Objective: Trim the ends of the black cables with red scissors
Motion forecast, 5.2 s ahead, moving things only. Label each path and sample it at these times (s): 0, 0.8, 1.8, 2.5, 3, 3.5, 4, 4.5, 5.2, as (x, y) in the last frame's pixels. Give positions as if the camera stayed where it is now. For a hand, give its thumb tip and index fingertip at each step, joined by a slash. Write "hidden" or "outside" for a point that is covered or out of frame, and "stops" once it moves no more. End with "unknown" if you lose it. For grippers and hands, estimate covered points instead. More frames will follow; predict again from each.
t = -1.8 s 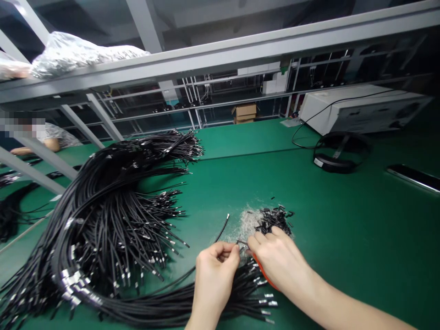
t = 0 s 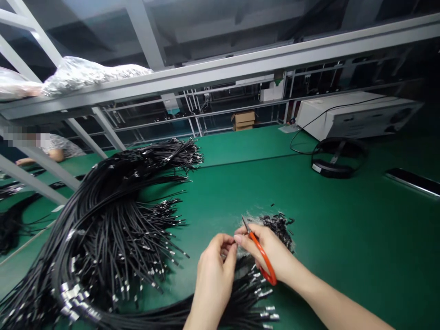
red-handled scissors: (260, 251) (266, 270) (264, 267) (262, 254) (265, 255) (259, 266) (260, 267) (267, 258) (269, 258)
single black cable: (231, 242) (237, 246) (239, 247) (239, 248) (237, 242) (239, 246) stops
left hand: (234, 242)/(237, 245) (242, 249)/(239, 249) (245, 247)/(243, 248) (244, 249)/(245, 252) (242, 246)/(241, 252) (244, 246)/(242, 254) (244, 247)/(242, 254) (245, 247)/(243, 252) (247, 250)/(244, 252)
right hand: (238, 236)/(240, 240) (250, 254)/(257, 251) (252, 252)/(255, 251) (239, 239)/(243, 246) (249, 239)/(253, 244) (247, 253)/(252, 253) (252, 248)/(255, 254) (242, 244)/(243, 247) (245, 245)/(244, 248)

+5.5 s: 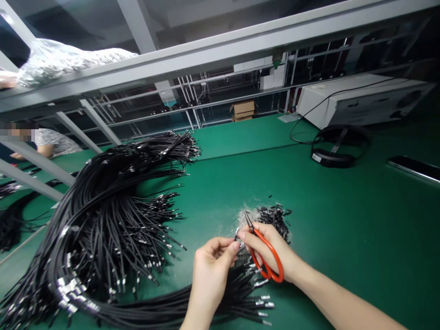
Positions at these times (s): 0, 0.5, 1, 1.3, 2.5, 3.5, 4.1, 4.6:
red-handled scissors: (264, 248) (264, 247) (256, 258) (255, 256) (256, 256) (264, 247) (268, 243) (267, 245)
left hand: (241, 242)/(238, 245) (243, 242)/(240, 242) (238, 239)/(236, 243) (239, 240)/(238, 245) (240, 240)/(238, 246) (238, 243)/(236, 243) (235, 243)/(231, 239) (238, 248)/(232, 242)
right hand: (239, 235)/(241, 240) (240, 239)/(244, 242) (248, 240)/(249, 240) (248, 235)/(248, 243) (250, 236)/(250, 245) (238, 233)/(238, 238) (238, 233)/(235, 235) (238, 239)/(237, 238)

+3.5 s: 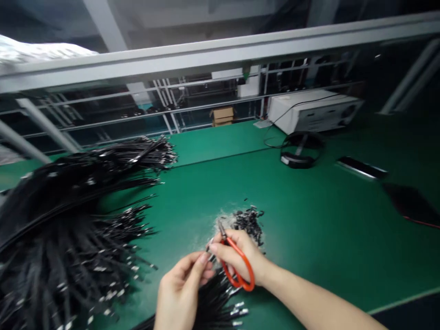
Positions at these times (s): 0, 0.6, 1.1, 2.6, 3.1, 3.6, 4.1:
red-handled scissors: (234, 258) (238, 254) (237, 255) (287, 230) (315, 250) stops
single black cable: (207, 250) (208, 246) (207, 252) (213, 269) (213, 269) hidden hidden
left hand: (213, 256)/(212, 256) (210, 256)/(207, 252) (213, 261)/(208, 255) (221, 299)/(221, 288) outside outside outside
right hand: (212, 246)/(213, 250) (212, 246)/(210, 247) (211, 252)/(212, 251) (278, 223)/(283, 214) (267, 263)/(260, 248) outside outside

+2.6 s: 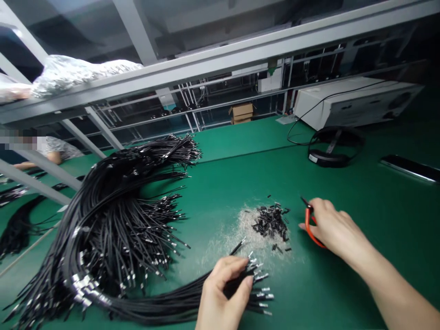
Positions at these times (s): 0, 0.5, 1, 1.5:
red-handled scissors: (311, 225) (343, 245) stops
bundle of black cables: (155, 308) (155, 308) outside (118, 272)
left hand: (248, 275)/(247, 266) outside outside (83, 266)/(80, 270)
right hand: (301, 219)/(307, 210) (289, 253)/(282, 239) (199, 307)/(188, 294) (191, 312)/(174, 301)

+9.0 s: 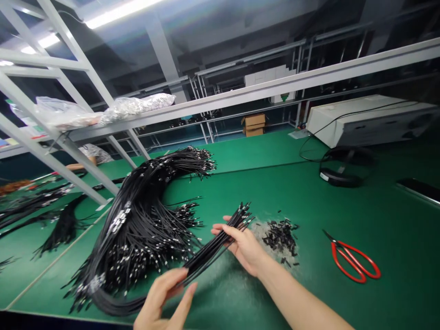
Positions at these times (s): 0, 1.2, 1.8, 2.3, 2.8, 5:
bundle of black cables: (141, 303) (128, 312) (125, 313) (129, 309) (133, 305) hidden
pile of cable trimmings: (276, 238) (276, 238) (278, 243) (279, 240) (276, 234) (281, 218)
left hand: (200, 289)/(185, 273) (173, 259)/(171, 266) stops
right hand: (225, 226)/(224, 219) outside/(179, 304) (225, 265)/(233, 238) (228, 232)/(236, 215) (246, 261)/(238, 236) (300, 203)/(291, 197)

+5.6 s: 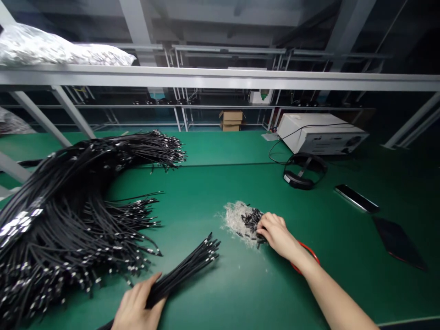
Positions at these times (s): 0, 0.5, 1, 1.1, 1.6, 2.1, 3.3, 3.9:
bundle of black cables: (162, 288) outside stops
left hand: (159, 295)/(159, 276) (187, 299)/(170, 268) (207, 290)/(211, 277) (206, 290)/(208, 276) (210, 294)/(217, 286) (202, 293)/(208, 287) (206, 292)/(214, 296) (209, 291)/(214, 292)
right hand: (263, 228)/(262, 231) (238, 274)/(240, 246) (228, 261)/(225, 270) (230, 264)/(227, 272) (239, 273)/(233, 272) (290, 254)/(285, 258) (245, 264)/(247, 278) (258, 258)/(262, 276)

